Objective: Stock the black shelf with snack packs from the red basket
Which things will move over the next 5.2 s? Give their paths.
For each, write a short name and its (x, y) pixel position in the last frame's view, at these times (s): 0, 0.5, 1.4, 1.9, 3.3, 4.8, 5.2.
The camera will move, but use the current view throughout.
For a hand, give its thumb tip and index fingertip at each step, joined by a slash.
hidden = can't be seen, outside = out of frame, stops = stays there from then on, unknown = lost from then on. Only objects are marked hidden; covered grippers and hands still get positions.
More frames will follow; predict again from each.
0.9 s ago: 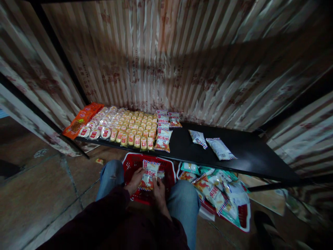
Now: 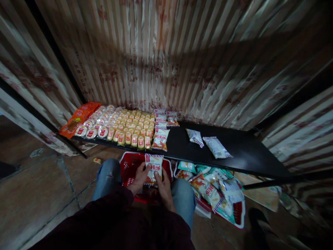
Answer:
white snack pack with striped ends: (153, 169) (161, 165) (172, 157) (175, 152) (181, 134) (176, 123) (175, 122)
left hand: (152, 164)/(151, 165) (159, 161)/(159, 161) (170, 157)/(168, 154) (174, 151)/(171, 149) (181, 141)/(176, 134) (180, 128)/(177, 125) (180, 127)/(178, 123)
right hand: (156, 172)/(159, 165) (165, 168)/(166, 162) (175, 159)/(176, 155) (180, 154)/(183, 151) (185, 138)/(186, 137) (180, 126)/(181, 125) (178, 128)/(179, 126)

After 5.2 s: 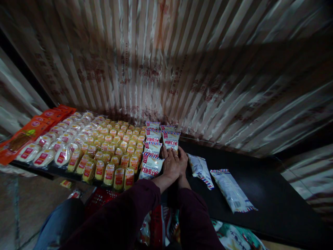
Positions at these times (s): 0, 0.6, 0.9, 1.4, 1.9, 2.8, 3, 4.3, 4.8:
left hand: (178, 154)/(175, 146) (175, 155)/(169, 147) (175, 155)/(169, 148) (177, 157)/(173, 147) (177, 168)/(176, 160) (171, 203)/(174, 194) (167, 212)/(172, 201) outside outside
right hand: (175, 152)/(176, 147) (174, 144)/(176, 141) (173, 145)/(176, 142) (174, 147)/(180, 144) (177, 158)/(181, 155) (173, 190)/(169, 184) (172, 197)/(167, 187) unknown

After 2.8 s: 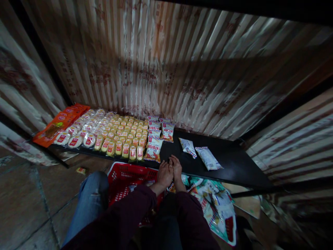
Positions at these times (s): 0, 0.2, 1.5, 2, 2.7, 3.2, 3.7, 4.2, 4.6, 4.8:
left hand: (170, 166)/(172, 162) (168, 170)/(170, 167) (141, 214)/(137, 218) (137, 215)/(132, 215) (134, 191)/(135, 192) (135, 190)/(135, 186) (137, 194)/(137, 189) (137, 198)/(138, 192) (138, 193)/(139, 190) (137, 190)/(137, 189)

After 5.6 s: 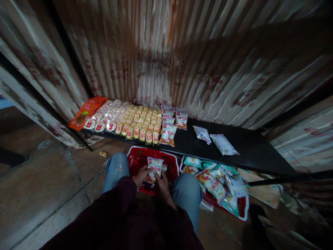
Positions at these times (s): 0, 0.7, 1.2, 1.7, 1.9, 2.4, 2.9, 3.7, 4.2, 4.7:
white snack pack with striped ends: (153, 170) (155, 166) (157, 166) (157, 164) (155, 165) (153, 164) (151, 168) (154, 168) stops
left hand: (154, 168)/(153, 168) (154, 165)/(152, 164) (153, 169)/(153, 161) (156, 167)/(152, 159) (156, 165)/(152, 159) (158, 164)/(155, 161) (153, 167)/(153, 163) (152, 164)/(156, 166) (154, 165)/(156, 165) (155, 166)/(154, 164)
right hand: (155, 172)/(156, 168) (157, 169)/(158, 165) (157, 169)/(159, 166) (157, 171)/(161, 164) (155, 171)/(159, 163) (152, 173)/(156, 164) (158, 172)/(158, 165) stops

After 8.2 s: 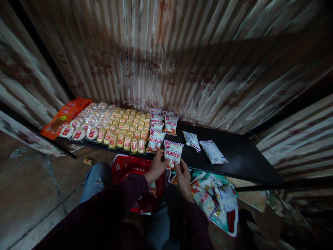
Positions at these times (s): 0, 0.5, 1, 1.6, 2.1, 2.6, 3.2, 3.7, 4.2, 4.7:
white snack pack with striped ends: (172, 155) (177, 148) (177, 143) (175, 138) (174, 135) (172, 134) stops
left hand: (169, 160)/(166, 152) (173, 158)/(170, 147) (174, 154)/(172, 143) (173, 148)/(171, 140) (175, 146)/(172, 138) (175, 144)/(170, 137) (173, 148)/(172, 136) (173, 149)/(172, 136) (173, 149)/(172, 136) (174, 155)/(175, 142)
right hand: (176, 162)/(178, 157) (180, 154)/(182, 150) (180, 147)/(181, 145) (178, 142)/(179, 139) (178, 139)/(178, 137) (176, 138)/(175, 137) (180, 130)/(182, 129) (176, 127)/(179, 126) (177, 128)/(181, 126) (180, 135)/(180, 132)

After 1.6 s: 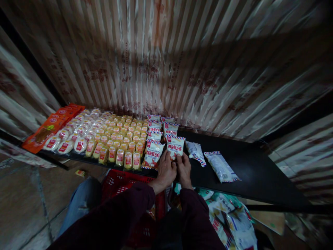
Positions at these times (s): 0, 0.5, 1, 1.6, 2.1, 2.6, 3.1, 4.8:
white snack pack with striped ends: (175, 148) (174, 144) stops
left hand: (173, 164)/(170, 152) (175, 161)/(171, 150) (174, 158)/(169, 149) (173, 162)/(171, 147) (173, 163)/(172, 147) (173, 164)/(172, 147) (174, 171)/(174, 155) unknown
right hand: (179, 155)/(179, 151) (178, 151)/(179, 148) (176, 150)/(175, 147) (180, 140)/(182, 138) (176, 137)/(179, 135) (177, 137)/(181, 135) (180, 147)/(180, 143) unknown

